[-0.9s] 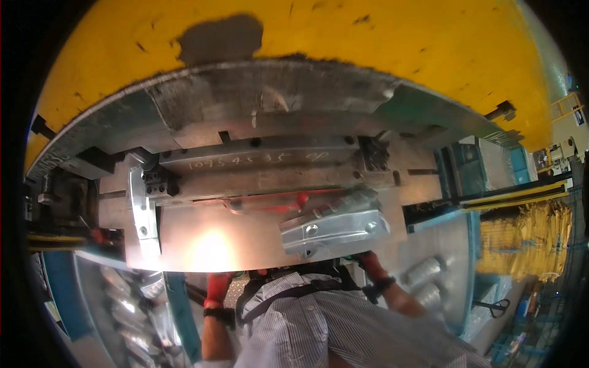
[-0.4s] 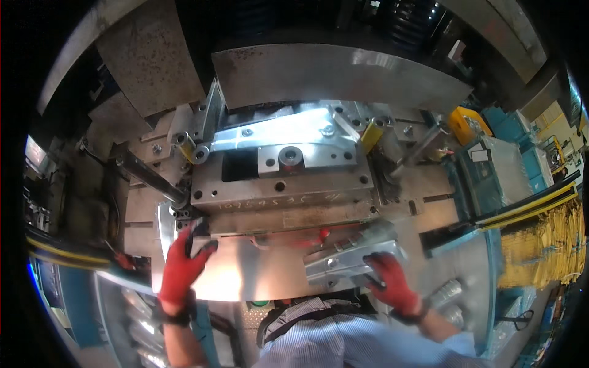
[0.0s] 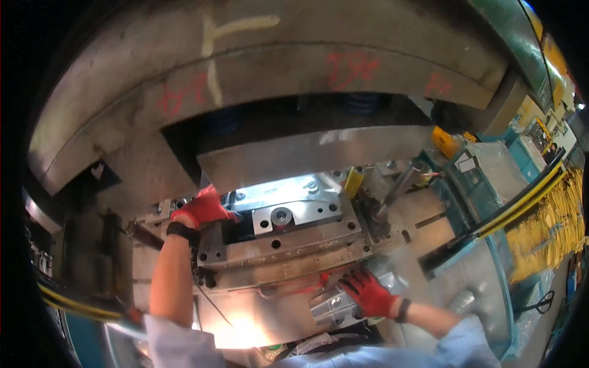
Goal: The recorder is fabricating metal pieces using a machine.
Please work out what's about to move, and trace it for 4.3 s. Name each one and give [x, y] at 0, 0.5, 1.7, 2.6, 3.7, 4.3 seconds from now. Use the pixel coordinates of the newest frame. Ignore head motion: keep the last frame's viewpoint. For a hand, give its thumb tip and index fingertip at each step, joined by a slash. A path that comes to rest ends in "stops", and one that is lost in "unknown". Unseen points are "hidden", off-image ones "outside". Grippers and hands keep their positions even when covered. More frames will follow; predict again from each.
stamped silver metal bracket: [276, 191] [271, 194] [179, 293] [179, 297] [181, 306] [181, 306]
stamped silver metal bracket: [354, 299] [354, 299] [349, 301] [314, 256] [257, 196] [273, 189]
left hand: [241, 219]/[236, 184] [235, 225]/[221, 185] [204, 315]/[176, 316] [217, 319]/[191, 314] [253, 320]/[237, 314] [258, 359]/[252, 353]
right hand: [363, 313]/[349, 283] [361, 309]/[346, 281] [368, 309]/[352, 278] [341, 275]/[323, 224] [286, 193]/[267, 182] [405, 295]/[393, 278]

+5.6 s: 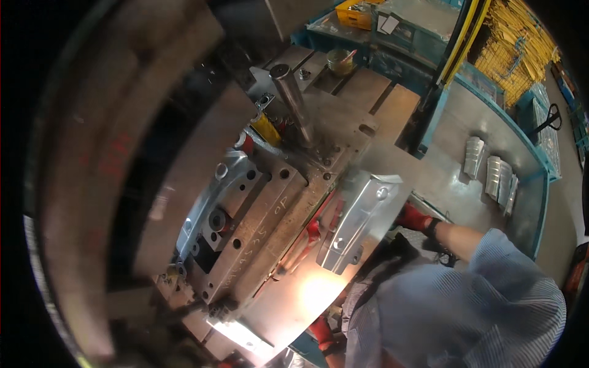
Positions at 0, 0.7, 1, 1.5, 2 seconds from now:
left hand: [325, 315]/[316, 307] [325, 318]/[317, 313] [301, 338]/[290, 327] [200, 260]/[174, 237] [192, 251]/[177, 229]
right hand: [394, 221]/[394, 203] [398, 222]/[399, 204] [403, 233]/[393, 215] [375, 237]/[337, 219] [374, 238]/[336, 219]

